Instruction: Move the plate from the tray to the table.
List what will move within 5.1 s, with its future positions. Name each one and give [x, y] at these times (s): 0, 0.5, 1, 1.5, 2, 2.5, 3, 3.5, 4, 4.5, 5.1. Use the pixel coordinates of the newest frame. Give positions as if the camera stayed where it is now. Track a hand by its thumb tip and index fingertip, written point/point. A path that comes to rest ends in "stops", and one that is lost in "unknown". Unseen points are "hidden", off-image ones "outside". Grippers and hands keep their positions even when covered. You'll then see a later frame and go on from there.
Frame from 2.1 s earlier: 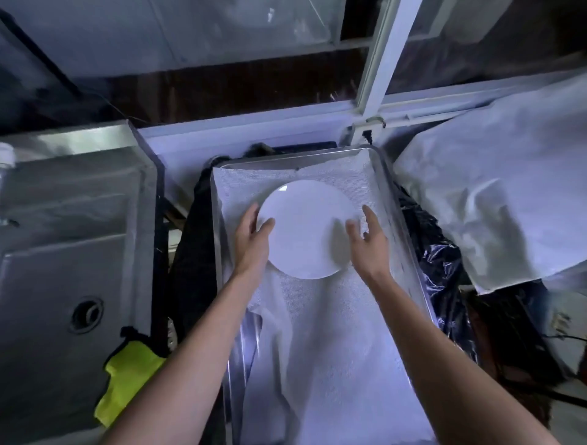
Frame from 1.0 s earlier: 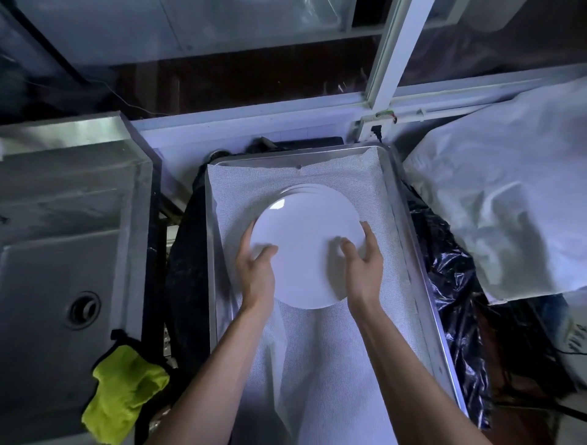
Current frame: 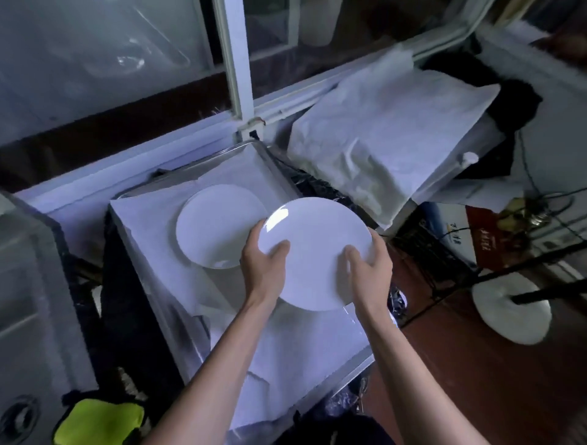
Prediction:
white round plate: [315, 253] [498, 343] outside outside hidden hidden hidden hidden hidden hidden hidden
left hand: [284, 243]/[272, 220] [466, 315]/[465, 285] outside outside unknown
right hand: [350, 250]/[361, 228] [557, 369]/[580, 343] outside unknown

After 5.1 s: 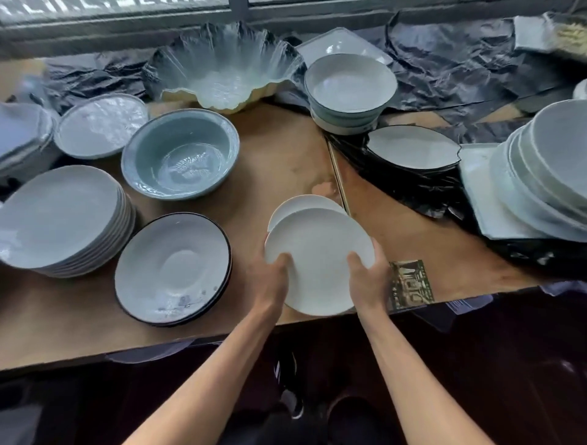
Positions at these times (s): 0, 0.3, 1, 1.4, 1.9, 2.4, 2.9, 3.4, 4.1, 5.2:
white round plate: [319, 261] [317, 235] [312, 227] [312, 229] [312, 228] [311, 227] [311, 227] [311, 227] hidden hidden
left hand: [287, 257]/[278, 232] [289, 235]/[280, 219] [285, 230]/[278, 216] [288, 229]/[274, 214] [287, 230]/[275, 214] [298, 218]/[299, 205] [436, 271]/[436, 261] outside unknown
right hand: [353, 254]/[360, 236] [346, 226]/[352, 208] [338, 219]/[341, 200] [337, 220]/[341, 205] [337, 221]/[343, 206] [355, 228]/[358, 213] [474, 308]/[483, 289] outside unknown

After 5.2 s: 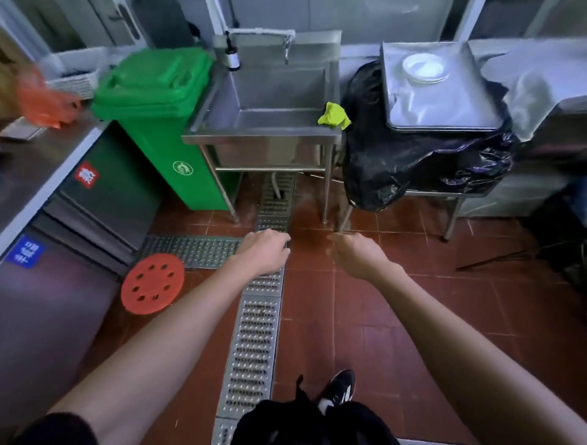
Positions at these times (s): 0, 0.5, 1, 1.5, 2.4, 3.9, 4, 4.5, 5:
white round plate: [426, 67] [426, 67] [426, 67] [426, 67] [428, 65] [459, 69] [470, 74] [557, 119] outside
left hand: [288, 248]/[287, 239] [357, 182]/[356, 177] [390, 123]/[391, 124] [419, 94]/[418, 95] [408, 62]/[408, 59] [446, 60]/[448, 49] [456, 65]/[458, 57] [544, 105]/[559, 96] outside
right hand: [331, 247]/[329, 236] [392, 184]/[391, 179] [423, 129]/[422, 128] [448, 98]/[446, 97] [452, 67]/[455, 64] [478, 67]/[488, 65] [491, 69]/[503, 66] [583, 126]/outside outside

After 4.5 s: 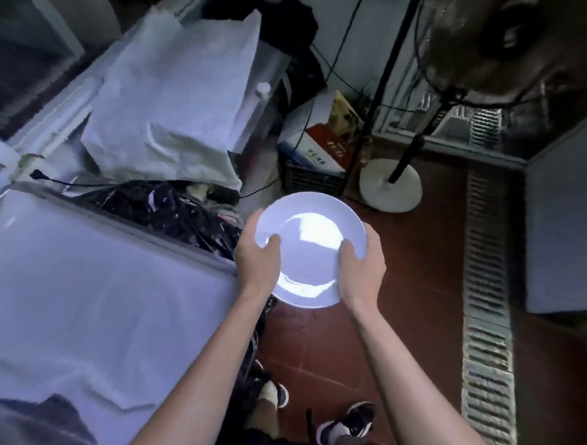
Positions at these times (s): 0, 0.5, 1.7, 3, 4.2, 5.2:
white round plate: [310, 250] outside outside hidden hidden hidden
left hand: [273, 239]/[266, 210] [555, 302]/[568, 275] outside unknown
right hand: [349, 246]/[353, 221] outside outside unknown

